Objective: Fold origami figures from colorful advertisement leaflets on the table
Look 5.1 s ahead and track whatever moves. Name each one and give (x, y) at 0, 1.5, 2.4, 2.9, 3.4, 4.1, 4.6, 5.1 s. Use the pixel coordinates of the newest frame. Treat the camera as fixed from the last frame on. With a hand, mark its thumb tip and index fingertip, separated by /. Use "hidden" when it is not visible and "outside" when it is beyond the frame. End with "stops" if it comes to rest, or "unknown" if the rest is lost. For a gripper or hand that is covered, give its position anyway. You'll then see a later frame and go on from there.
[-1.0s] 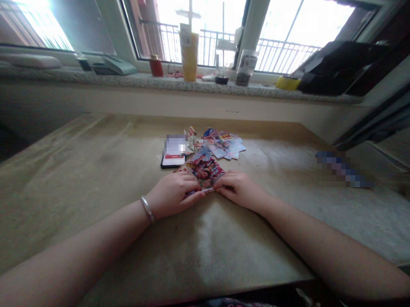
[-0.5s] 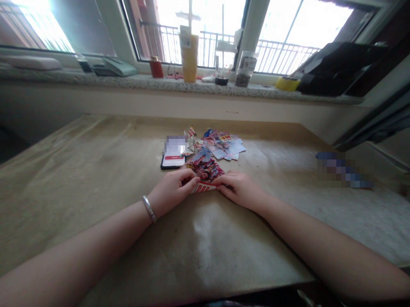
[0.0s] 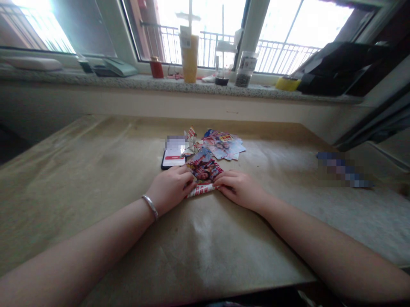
left hand: (196, 183)/(190, 185) (191, 180)/(193, 182) (198, 191)/(201, 185) (199, 190)/(202, 185) (201, 190)/(208, 184) (204, 197)/(208, 184) stops
right hand: (219, 188)/(213, 189) (218, 185)/(209, 184) (218, 186)/(208, 185) (221, 185)/(216, 186) (221, 185)/(216, 186) (227, 184)/(221, 187) stops

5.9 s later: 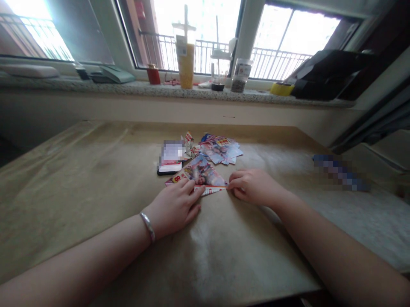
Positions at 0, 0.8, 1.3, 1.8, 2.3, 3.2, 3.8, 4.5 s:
left hand: (201, 205)/(205, 189) (202, 205)/(205, 190) (202, 205)/(208, 190) (203, 204)/(214, 191) (202, 205)/(213, 194) (203, 205)/(216, 192) (201, 202)/(210, 195) (194, 200)/(203, 201)
right hand: (236, 189)/(229, 192) (234, 187)/(227, 189) (221, 195)/(212, 195) (220, 195)/(214, 196) (235, 191)/(232, 195) (221, 194)/(216, 197) stops

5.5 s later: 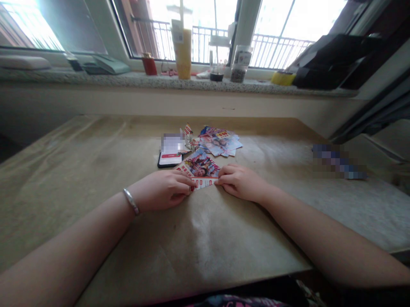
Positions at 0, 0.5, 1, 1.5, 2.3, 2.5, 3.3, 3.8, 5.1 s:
colorful square leaflet sheet: (200, 168) (200, 168) (200, 169) (200, 169) (209, 172) (213, 175) (209, 180) (209, 179) (212, 173)
left hand: (187, 195)/(192, 199) (178, 196)/(183, 202) (175, 197)/(181, 204) (191, 191)/(196, 187) (198, 207)/(212, 197) (197, 211)/(215, 201) (198, 192)/(203, 184) (192, 189)/(203, 181) (194, 188)/(202, 184)
right hand: (223, 184)/(217, 187) (225, 184)/(218, 188) (235, 180)/(228, 184) (238, 175)/(235, 179) (228, 170)/(223, 150) (229, 169)/(224, 148) (230, 184)/(229, 186) (224, 198)/(214, 197) (216, 184)/(213, 185)

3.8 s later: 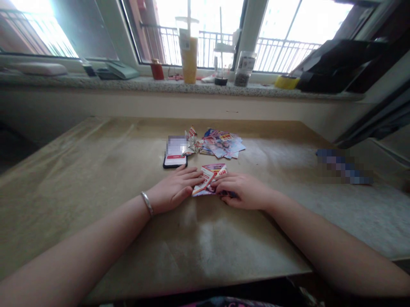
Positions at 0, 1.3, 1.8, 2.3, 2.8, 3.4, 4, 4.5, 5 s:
colorful square leaflet sheet: (213, 180) (215, 174) (221, 174) (224, 174) (228, 175) stops
left hand: (196, 188)/(207, 181) (198, 188)/(205, 185) (198, 196)/(210, 183) (201, 197)/(211, 186) (202, 201)/(215, 187) (204, 203)/(216, 187) (204, 198)/(213, 190) stops
right hand: (227, 199)/(217, 197) (219, 185)/(216, 186) (226, 178)/(226, 181) (228, 178)/(230, 181) (233, 178)/(233, 178) (222, 180)/(223, 180) stops

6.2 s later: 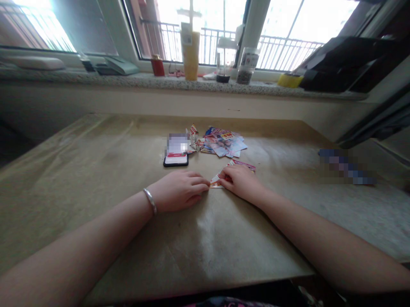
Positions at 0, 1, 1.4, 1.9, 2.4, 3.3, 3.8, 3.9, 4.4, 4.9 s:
colorful square leaflet sheet: (229, 175) (229, 174) (229, 173) (229, 172) (225, 172) (221, 172) (216, 171) stops
right hand: (221, 180)/(223, 181) (218, 178)/(221, 180) (219, 182)/(215, 185) (217, 188)/(214, 187) (223, 186)/(218, 187) (232, 186)/(226, 188) (222, 183)/(216, 185) (223, 184)/(216, 185) (232, 182)/(229, 185) (239, 182)/(237, 186)

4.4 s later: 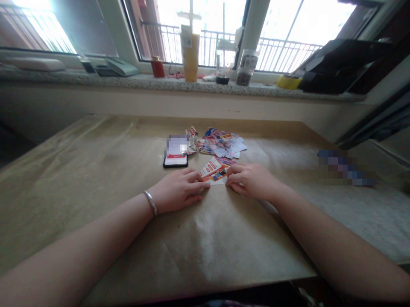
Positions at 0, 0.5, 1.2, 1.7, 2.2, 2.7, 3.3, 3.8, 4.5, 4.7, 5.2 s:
colorful square leaflet sheet: (216, 171) (216, 172) (214, 172) (210, 175) (213, 181) stops
left hand: (202, 198)/(213, 187) (201, 196)/(212, 187) (202, 197)/(212, 188) (199, 184)/(207, 180) (201, 194)/(212, 189) (199, 194)/(211, 188) (199, 193)/(211, 184) (200, 192)/(206, 165) (199, 185)/(207, 165) (198, 190)/(206, 187) (195, 189)/(200, 185)
right hand: (232, 183)/(229, 187) (238, 184)/(237, 188) (235, 180)/(238, 181) (228, 175)/(233, 171) (230, 171)/(223, 162) (222, 184)/(215, 163) (229, 170)/(226, 177) (225, 192)/(215, 177) (224, 192)/(213, 178) (225, 192)/(216, 179) (241, 187)/(222, 183)

